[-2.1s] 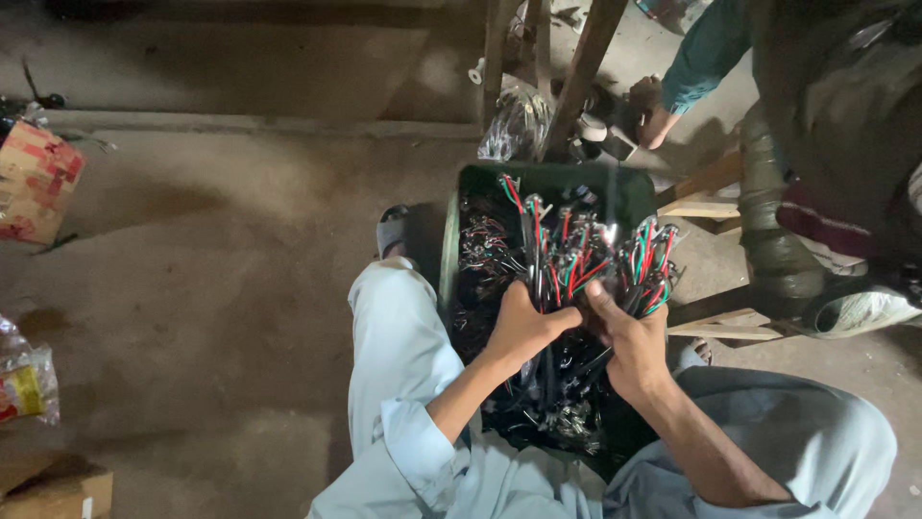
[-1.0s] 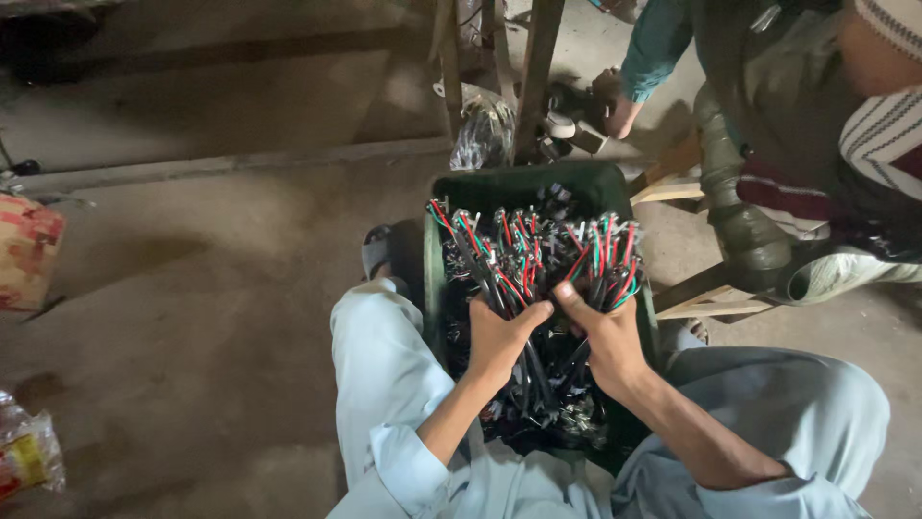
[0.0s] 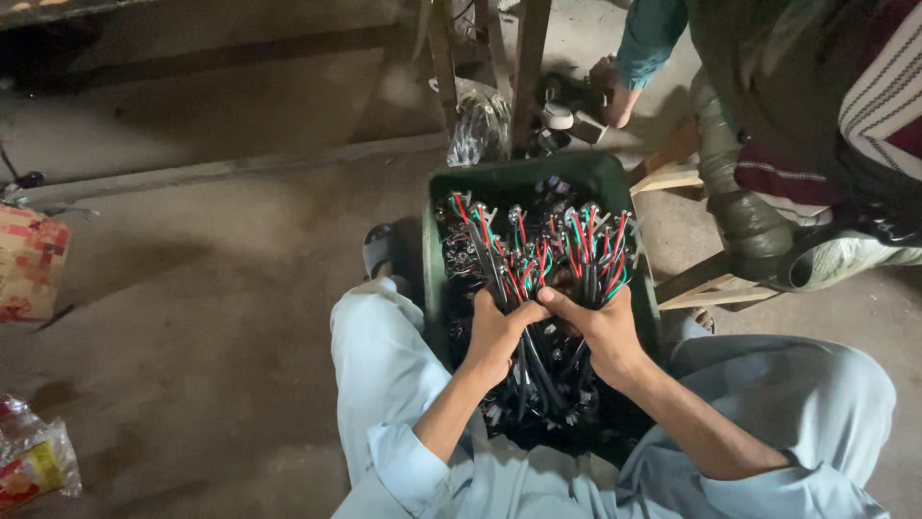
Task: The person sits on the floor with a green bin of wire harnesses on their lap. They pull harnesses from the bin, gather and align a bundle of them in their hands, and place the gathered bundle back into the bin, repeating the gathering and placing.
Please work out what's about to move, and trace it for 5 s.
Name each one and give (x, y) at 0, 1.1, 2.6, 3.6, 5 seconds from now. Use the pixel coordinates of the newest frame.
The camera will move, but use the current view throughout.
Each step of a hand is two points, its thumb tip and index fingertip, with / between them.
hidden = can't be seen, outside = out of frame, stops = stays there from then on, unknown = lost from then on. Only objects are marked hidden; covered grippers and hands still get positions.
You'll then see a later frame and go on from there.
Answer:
left hand: (543, 306)/(544, 290) (517, 278)/(516, 274) (537, 293)/(531, 278) (543, 301)/(538, 287) (519, 282)/(522, 276)
right hand: (548, 296)/(556, 289) (561, 280)/(560, 277) (542, 299)/(542, 292) (552, 290)/(553, 280) (537, 300)/(545, 284)

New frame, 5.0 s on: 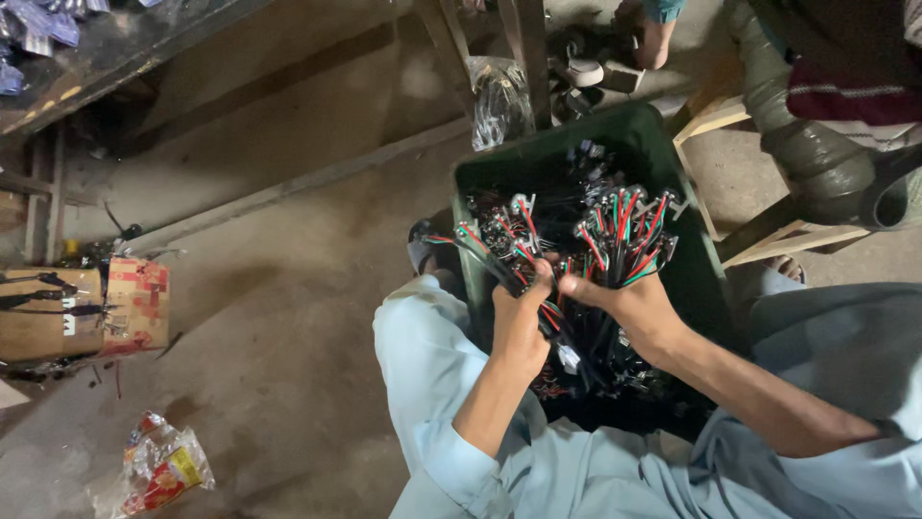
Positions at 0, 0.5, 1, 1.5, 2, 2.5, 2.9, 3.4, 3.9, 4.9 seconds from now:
large bundle of black wire harnesses with red and green leads: (573, 284) (588, 273) (586, 292) (678, 252) (666, 239) (651, 248) (631, 259) (621, 264) (617, 274) (594, 289)
left hand: (548, 264)/(552, 257) (581, 283)/(584, 273) (529, 263)/(569, 238) (512, 242)/(550, 241) (566, 275)/(603, 271) (568, 267)/(563, 253) (568, 267)/(569, 263) (567, 271)/(566, 267) (591, 288)/(583, 273) (524, 258)/(547, 245)
right hand: (569, 281)/(576, 262) (581, 283)/(583, 256) (558, 324)/(562, 273) (635, 259)/(646, 225) (618, 245)/(637, 207) (637, 228)/(630, 210) (610, 261)/(605, 241) (606, 266)/(603, 248) (598, 273)/(599, 256) (568, 312)/(568, 280)

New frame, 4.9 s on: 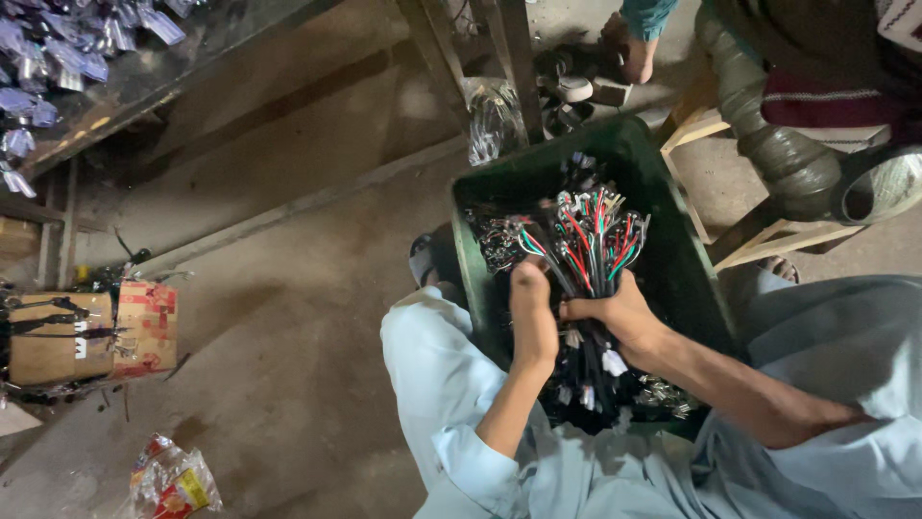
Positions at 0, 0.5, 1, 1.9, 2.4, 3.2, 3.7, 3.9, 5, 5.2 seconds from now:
large bundle of black wire harnesses with red and green leads: (588, 293) (575, 314) (569, 317) (571, 317) (591, 305) (621, 272) (640, 257) (649, 256) (590, 265) (570, 268)
left hand: (519, 265)/(541, 252) (472, 236)/(480, 214) (501, 239)/(512, 231) (474, 236)/(504, 216) (534, 259)/(548, 226) (502, 252)/(529, 250) (516, 272)/(560, 273) (479, 266)/(521, 265) (419, 279)/(429, 271) (405, 284)/(415, 276)
right hand: (562, 315)/(562, 285) (560, 339)/(551, 307) (562, 344)/(557, 305) (559, 340)/(561, 304) (569, 324)/(560, 287) (600, 273)/(598, 244) (639, 224)/(641, 210) (649, 217)/(644, 202) (574, 296)/(558, 269) (570, 288)/(548, 263)

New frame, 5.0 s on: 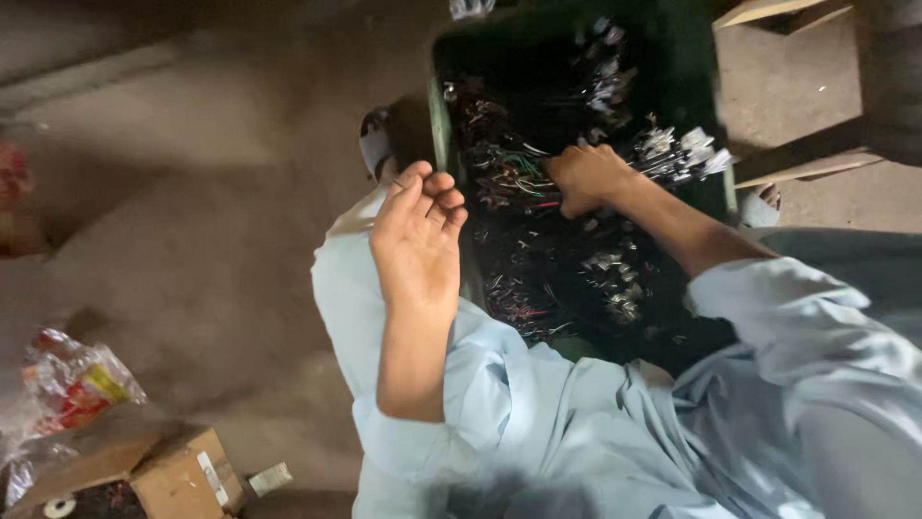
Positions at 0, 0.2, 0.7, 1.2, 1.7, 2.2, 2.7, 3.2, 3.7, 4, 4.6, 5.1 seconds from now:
large bundle of black wire harnesses with red and green leads: (591, 170) (557, 167) stops
left hand: (409, 182)/(421, 170) (390, 190)/(404, 178) (386, 200)/(406, 189) (377, 204)/(401, 192) (385, 204)/(405, 193) (432, 193)/(446, 183) (455, 177)/(468, 167) (448, 176)/(461, 168) (453, 172)/(467, 170) stops
right hand: (571, 207)/(557, 172) (559, 194)/(538, 160) (576, 214)/(566, 184) (523, 179)/(513, 137) (555, 115)/(528, 86) (599, 271)/(578, 239) (572, 285)/(565, 268) (580, 284)/(571, 256) (557, 253)/(554, 238) (565, 243)/(559, 229) (575, 262)/(569, 244) (529, 277)/(517, 246)

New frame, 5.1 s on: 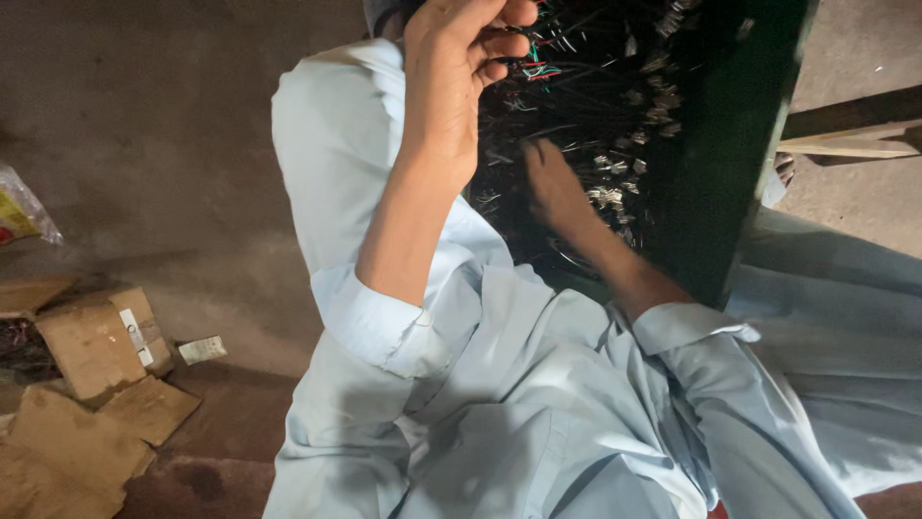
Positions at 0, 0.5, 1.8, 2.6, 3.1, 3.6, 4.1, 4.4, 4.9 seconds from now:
black wire harness with white connector: hidden hidden hidden hidden (608, 151) (657, 147) (661, 147) (658, 171) (583, 162)
left hand: outside/(512, 7) outside outside outside outside outside outside outside/(522, 0) outside/(531, 1)
right hand: (524, 188)/(521, 149) (561, 191)/(555, 157) (571, 204)/(562, 172) (608, 150)/(593, 143) (577, 160)/(571, 154) (640, 155)/(641, 155) (656, 130)/(655, 136) (656, 177)/(652, 162) (593, 182)/(574, 156)

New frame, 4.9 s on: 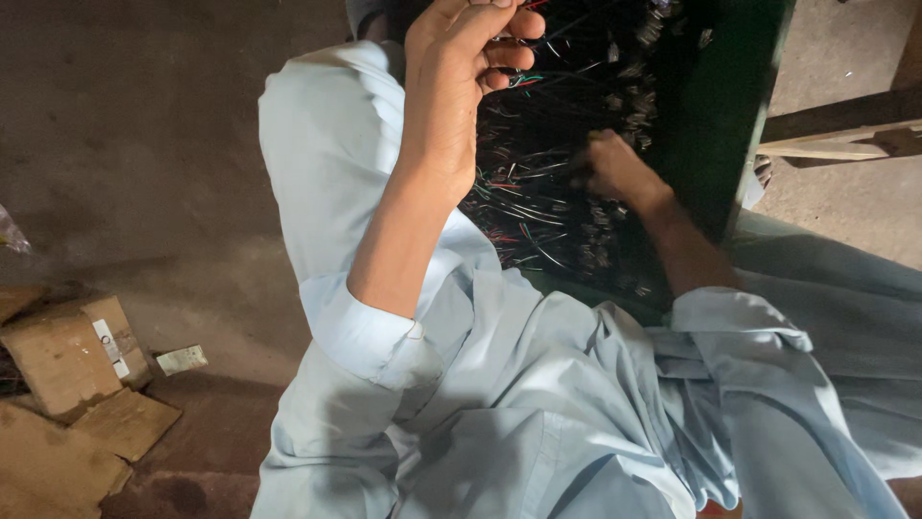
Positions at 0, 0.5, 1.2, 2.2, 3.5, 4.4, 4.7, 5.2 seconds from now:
small bundle of black wire harnesses with white connectors: hidden hidden hidden (553, 178) (570, 153) (587, 165) (617, 159) (615, 175)
left hand: outside/(519, 7) outside/(520, 11) outside/(520, 10) outside/(522, 7) outside outside outside (556, 137)/(535, 129)
right hand: (579, 185)/(561, 160) (567, 218)/(552, 147) (597, 170)/(586, 161) (570, 199)/(559, 135) (562, 175)/(562, 152) (586, 168)/(598, 154) (614, 175)/(622, 159) (636, 212)/(618, 173)

